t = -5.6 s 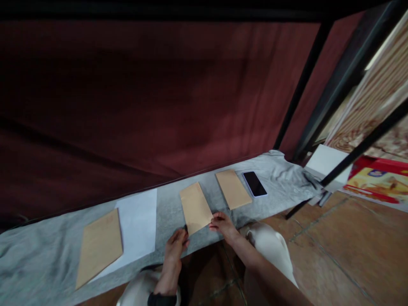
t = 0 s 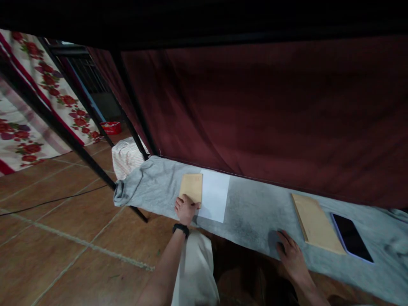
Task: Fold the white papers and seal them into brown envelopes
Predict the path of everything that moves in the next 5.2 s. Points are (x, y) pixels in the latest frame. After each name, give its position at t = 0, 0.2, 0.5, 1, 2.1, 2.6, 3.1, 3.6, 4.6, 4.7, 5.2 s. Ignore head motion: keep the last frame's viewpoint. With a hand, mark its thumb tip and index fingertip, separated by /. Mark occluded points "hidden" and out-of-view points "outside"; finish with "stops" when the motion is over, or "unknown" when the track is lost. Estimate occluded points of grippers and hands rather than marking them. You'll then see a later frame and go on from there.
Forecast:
stack of brown envelopes: (191, 190) (191, 191) (189, 191) (181, 190) stops
white paper sheet: (214, 195) (214, 195) (214, 195) (214, 195) (214, 195) (214, 195) (213, 194) (213, 195) (224, 193) (227, 195) (249, 204)
left hand: (196, 204)/(183, 197) (192, 203)/(179, 194) (187, 197)/(181, 194) (175, 195)/(170, 192) (243, 227)/(243, 217) (244, 230)/(245, 220) (244, 231)/(249, 223) (243, 230)/(252, 223) (249, 234)/(252, 233) (248, 228)/(252, 227) (232, 213)/(234, 205)
right hand: (278, 245)/(275, 235) (256, 224)/(252, 219) (227, 210)/(223, 208) (227, 210)/(223, 207) (250, 220)/(246, 219) (238, 205)/(234, 206) (220, 204)/(227, 207) (224, 205)/(226, 208) (240, 203)/(239, 204) (243, 205)/(242, 206) (268, 217)/(268, 218)

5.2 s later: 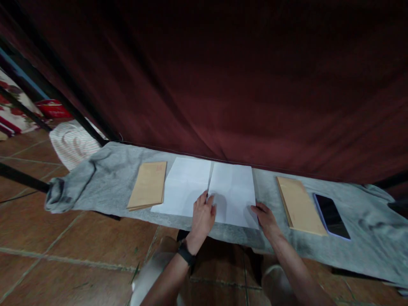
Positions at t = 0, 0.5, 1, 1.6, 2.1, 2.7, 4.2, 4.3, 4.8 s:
white paper sheet: (231, 194) (237, 193) (238, 194) (243, 198) stops
left hand: (212, 206)/(214, 196) (216, 205)/(216, 196) (206, 201)/(205, 191) (230, 203)/(231, 194) (245, 205)/(247, 193) (237, 200)/(236, 188) (228, 183)/(225, 174) (228, 187)/(225, 176) (235, 216)/(238, 202)
right hand: (252, 207)/(251, 206) (257, 206)/(255, 208) (259, 207)/(257, 209) (263, 213)/(264, 217) (258, 200)/(252, 194) (245, 198)/(248, 187) (251, 185)/(255, 178) (253, 187)/(257, 179) (242, 210)/(241, 198)

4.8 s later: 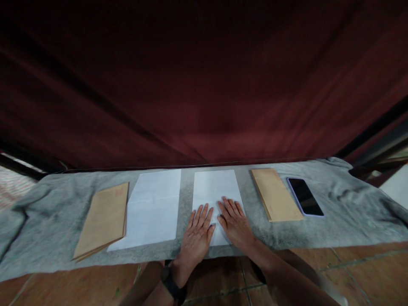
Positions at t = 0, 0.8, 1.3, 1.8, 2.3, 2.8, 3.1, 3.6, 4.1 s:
left hand: (213, 227)/(214, 210) (216, 242)/(223, 223) (219, 244)/(228, 230) (215, 236)/(227, 229) (209, 248)/(215, 222) (203, 237)/(209, 225) (202, 222)/(203, 224) (203, 214)/(202, 219) (196, 206)/(196, 213)
right hand: (220, 218)/(218, 204) (236, 248)/(227, 221) (236, 246)/(227, 224) (257, 227)/(236, 215) (246, 229)/(236, 223) (243, 226)/(237, 227) (243, 219)/(242, 226) (243, 208)/(239, 216) (240, 201)/(240, 207)

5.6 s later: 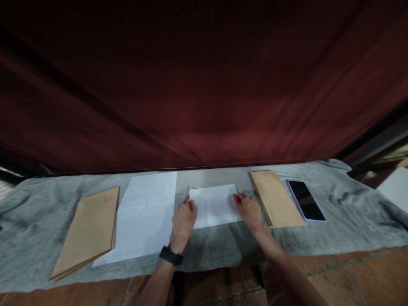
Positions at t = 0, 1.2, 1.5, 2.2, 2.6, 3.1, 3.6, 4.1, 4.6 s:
left hand: (191, 203)/(190, 205) (191, 203)/(190, 207) (192, 203)/(190, 207) (192, 203)/(190, 206) (192, 203)/(190, 206) (192, 206)/(191, 209) (191, 207)/(189, 207) (192, 208)/(191, 209) (191, 213)/(188, 214)
right hand: (236, 198)/(239, 202) (236, 199)/(240, 203) (236, 198)/(240, 202) (237, 198)/(241, 202) (236, 198)/(241, 202) (236, 198)/(241, 202) (237, 198)/(241, 202) (239, 202)/(241, 203) (239, 207)/(243, 206)

